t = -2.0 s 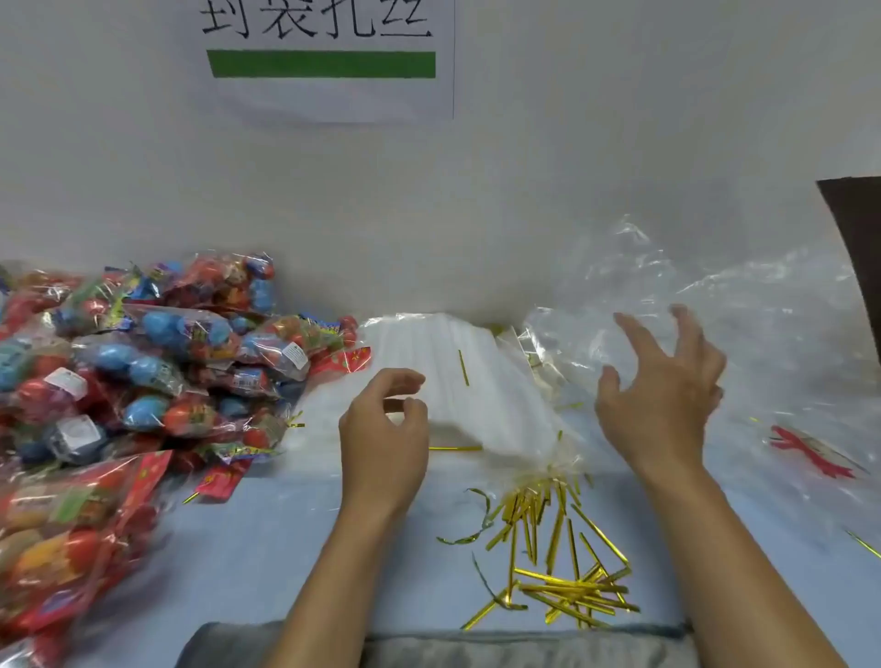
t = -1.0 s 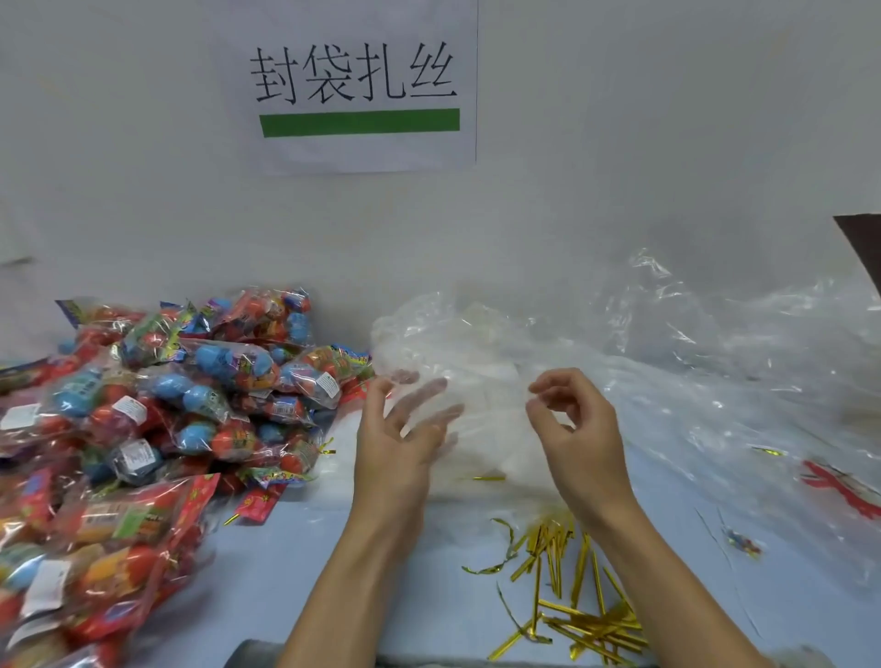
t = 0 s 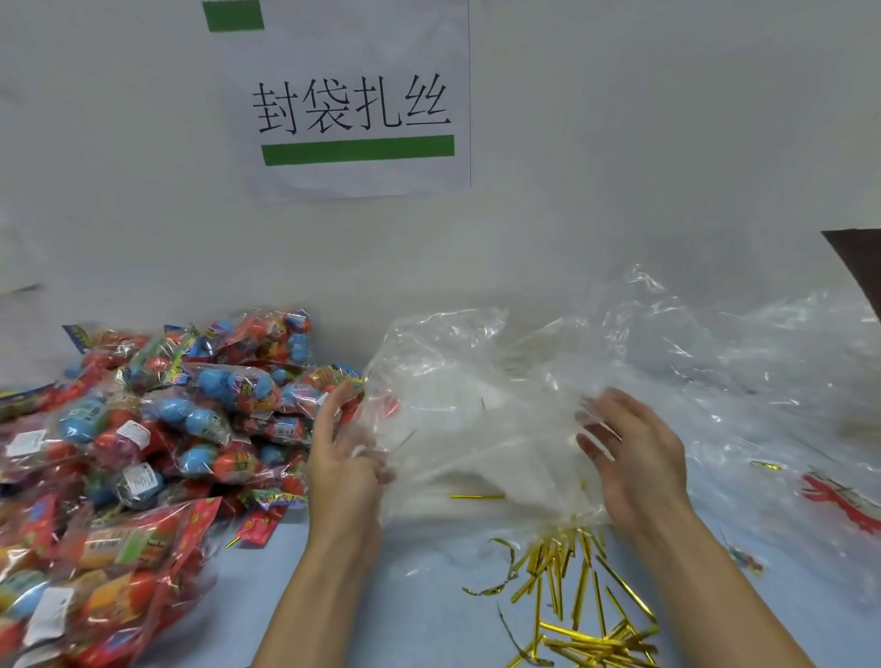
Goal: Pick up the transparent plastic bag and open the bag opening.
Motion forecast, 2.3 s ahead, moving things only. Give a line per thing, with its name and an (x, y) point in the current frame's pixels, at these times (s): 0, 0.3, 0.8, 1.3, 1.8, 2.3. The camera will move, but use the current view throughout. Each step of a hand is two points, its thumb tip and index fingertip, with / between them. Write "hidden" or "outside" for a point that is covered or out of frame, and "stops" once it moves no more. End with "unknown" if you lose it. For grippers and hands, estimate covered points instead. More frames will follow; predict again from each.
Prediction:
transparent plastic bag: (475, 413) (487, 442) (499, 448) (510, 446) (510, 473) (549, 450)
left hand: (372, 484)/(360, 383) (348, 480)/(331, 404) (332, 486)/(334, 412) (327, 488)/(336, 418) (375, 435)/(374, 378) (425, 416)/(448, 400)
right hand: (592, 399)/(597, 388) (662, 394)/(666, 395) (726, 408)/(701, 396) (799, 415)/(813, 382) (586, 469)/(592, 464) (729, 380)/(712, 389)

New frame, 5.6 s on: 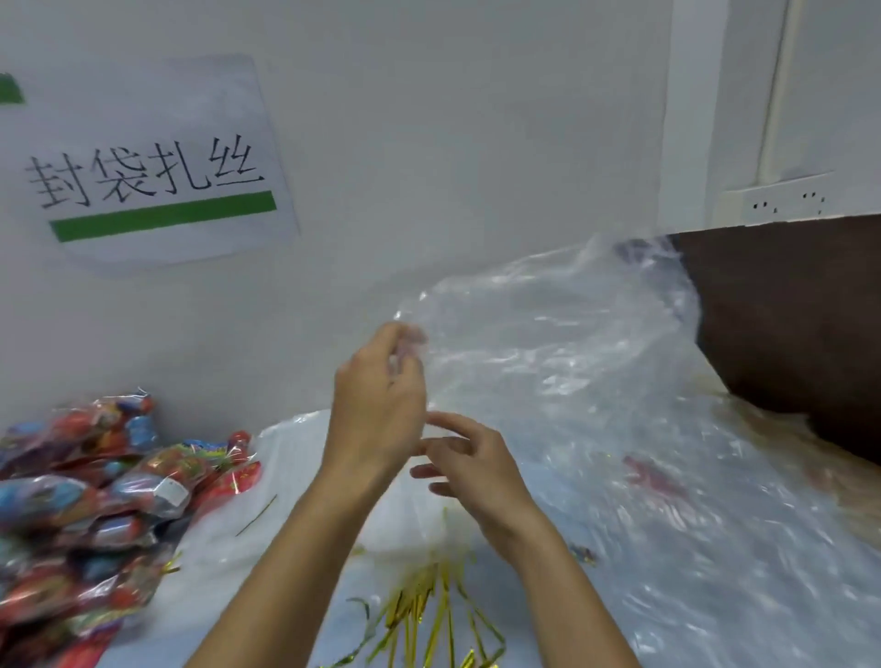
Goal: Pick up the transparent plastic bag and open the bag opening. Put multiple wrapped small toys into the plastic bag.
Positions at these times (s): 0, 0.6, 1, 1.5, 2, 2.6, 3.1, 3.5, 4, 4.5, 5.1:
transparent plastic bag: (544, 344) (273, 477) (198, 496) (220, 507) (224, 488) (226, 509) (235, 504) (233, 500) (210, 538) stops
toy egg packet with red header: (41, 499) (41, 499) (41, 499) (41, 499) (41, 499) (41, 499) (41, 499) (41, 499) (41, 499) (42, 497) (260, 403)
left hand: (406, 344)/(431, 339) (238, 489)/(250, 498) (198, 471)/(225, 456) (282, 504)/(255, 467) (246, 505)/(236, 476) (198, 539)/(198, 519) (228, 503)/(209, 491) (257, 507)/(234, 488) (175, 483)/(153, 436) (110, 499)/(79, 487) (195, 449)/(174, 449)
right hand: (429, 449)/(413, 422) (366, 437)/(364, 437) (222, 542)/(231, 466) (274, 478)/(268, 467) (285, 502)/(270, 473) (318, 512)/(308, 496) (326, 486)/(337, 461) (321, 485)/(327, 413) (309, 494)/(300, 452) (346, 475)/(311, 415) (273, 398)/(232, 417)

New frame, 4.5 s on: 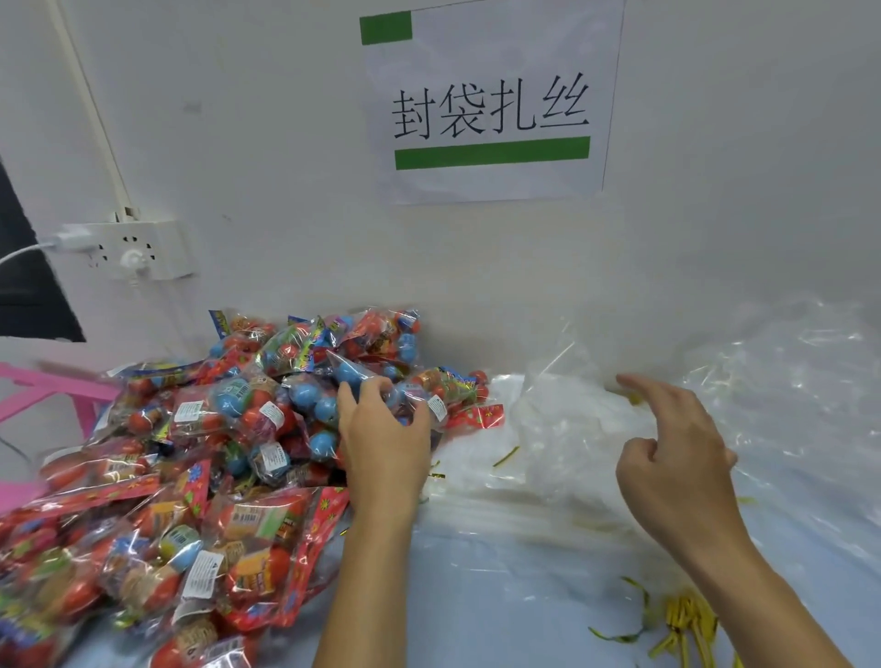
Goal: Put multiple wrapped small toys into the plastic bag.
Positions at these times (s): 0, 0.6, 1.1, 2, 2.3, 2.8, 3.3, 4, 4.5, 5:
toy egg packet with red header: (361, 379) (584, 351) (622, 397) (619, 391) (659, 391) (615, 394) (596, 383) (627, 380) (588, 372) (724, 384)
toy egg packet with blue header: (314, 401) (314, 401) (316, 398) (483, 331) (587, 367) (600, 378) (579, 369) (615, 374) (581, 364) (715, 386)
left hand: (418, 398)/(394, 380) (517, 377)/(519, 372) (385, 412)/(357, 383) (482, 349)/(463, 318) (540, 351)/(528, 330) (560, 362)/(552, 331) (571, 311)/(534, 315) (604, 337)/(585, 347) (545, 303)/(554, 349) (569, 498)/(557, 421)
right hand: (642, 451)/(610, 378) (633, 349)/(567, 357) (639, 400)/(615, 385) (629, 397)/(622, 359) (647, 380)/(634, 349) (605, 362)/(589, 353) (588, 332)/(579, 354) (647, 325)/(640, 347) (565, 345)/(560, 357) (694, 359)/(696, 356)

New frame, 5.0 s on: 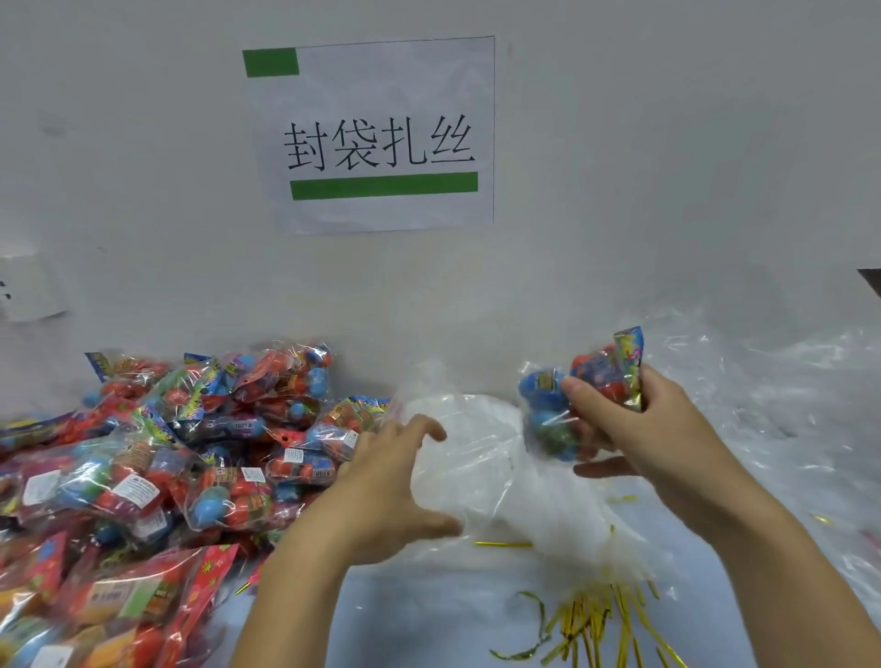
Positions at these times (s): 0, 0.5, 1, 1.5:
transparent plastic bag: (482, 475) (459, 457) (444, 387) (509, 351)
toy egg packet with red header: (585, 399) (556, 484) (538, 427) (560, 404)
toy egg packet with blue header: (575, 402) (545, 484) (531, 427) (553, 397)
left hand: (464, 521)/(452, 446) (425, 436)/(427, 439) (470, 418)/(466, 426) (519, 436)/(524, 435)
right hand: (559, 378)/(565, 374) (516, 462)/(524, 452) (515, 403)/(526, 403) (547, 388)/(532, 402)

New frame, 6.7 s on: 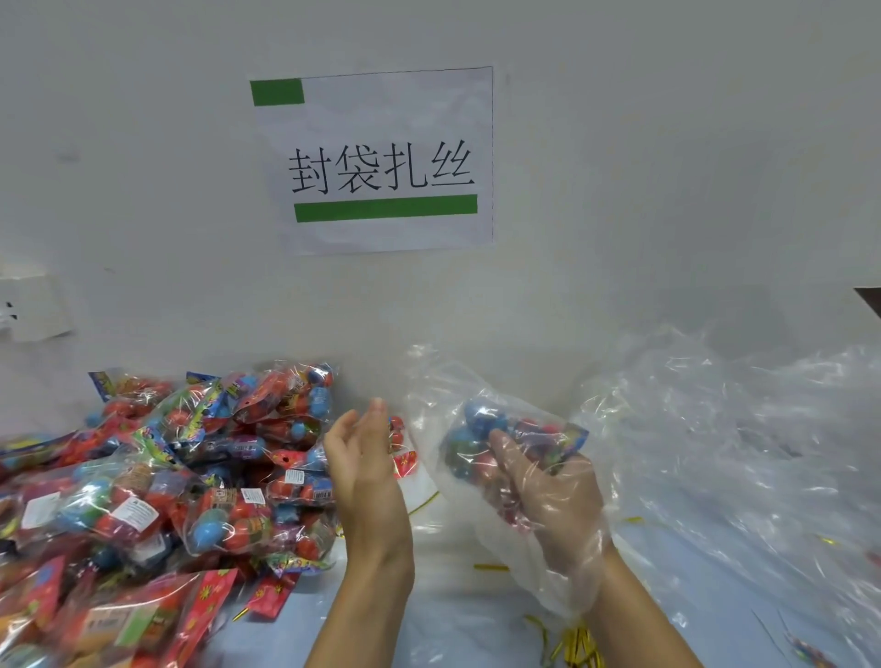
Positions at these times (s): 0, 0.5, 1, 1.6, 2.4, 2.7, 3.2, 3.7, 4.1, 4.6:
transparent plastic bag: (509, 468) (554, 480) (539, 491) (529, 512) (523, 482) (520, 471) (507, 485) (512, 475) (477, 431) (475, 476)
toy egg packet with red header: (509, 461) (519, 453) (529, 445) (503, 478) (497, 510) (511, 513) (477, 519) (492, 530) (467, 513) (479, 512)
toy egg packet with blue header: (502, 448) (511, 441) (521, 434) (497, 461) (478, 507) (478, 517) (449, 522) (458, 525) (447, 513) (452, 532)
left hand: (383, 399)/(369, 397) (529, 438)/(473, 406) (496, 433)/(479, 403) (501, 443)/(502, 438) (440, 401)/(442, 415) (421, 389)/(430, 409) (419, 383)/(423, 411) (384, 385)/(400, 408) (348, 405)/(370, 427) (412, 403)/(380, 405)

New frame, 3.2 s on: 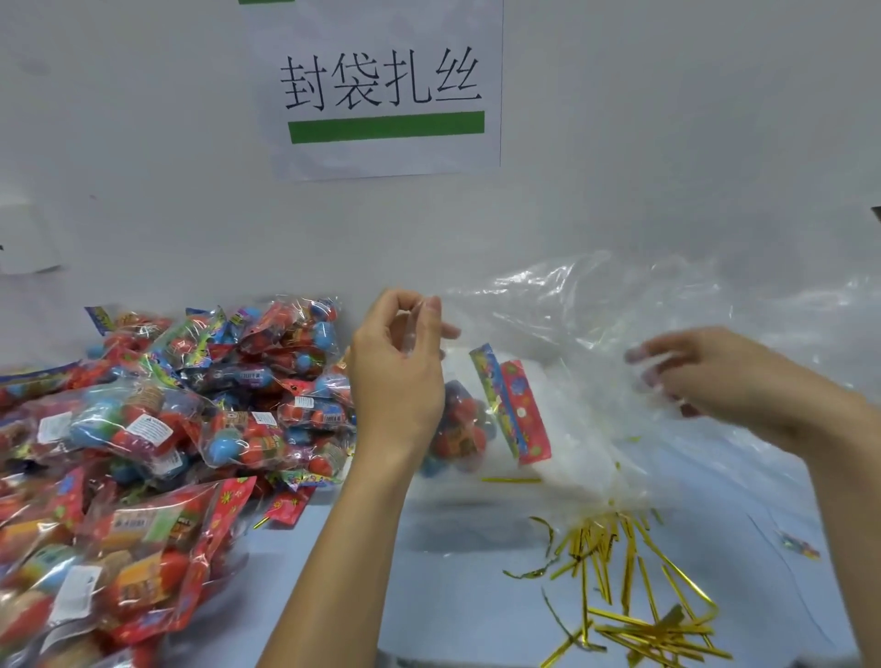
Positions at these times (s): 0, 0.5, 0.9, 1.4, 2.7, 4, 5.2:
transparent plastic bag: (523, 386) (528, 376) (491, 340) (488, 385) (530, 446) stops
toy egg packet with red header: (493, 420) (507, 429) (481, 418) (492, 421) (532, 472) stops
toy egg packet with blue header: (465, 423) (475, 426) (462, 419) (466, 439) (516, 485) stops
toy egg packet with blue header: (357, 378) (357, 378) (357, 378) (357, 378) (357, 378) (499, 350) (485, 362)
toy egg packet with blue header: (311, 413) (311, 413) (311, 413) (311, 413) (311, 413) (390, 388) (405, 333)
left hand: (431, 293)/(437, 321) (395, 297)/(413, 320) (359, 319)/(382, 338) (423, 318)/(390, 323) (349, 423)/(337, 372) (393, 393)/(406, 366) (365, 296)/(403, 311)
right hand: (654, 383)/(620, 369) (546, 387)/(518, 371) (492, 435)/(484, 357) (528, 377)/(526, 395) (416, 426)/(386, 404) (499, 349)/(512, 330) (507, 350)/(490, 332)

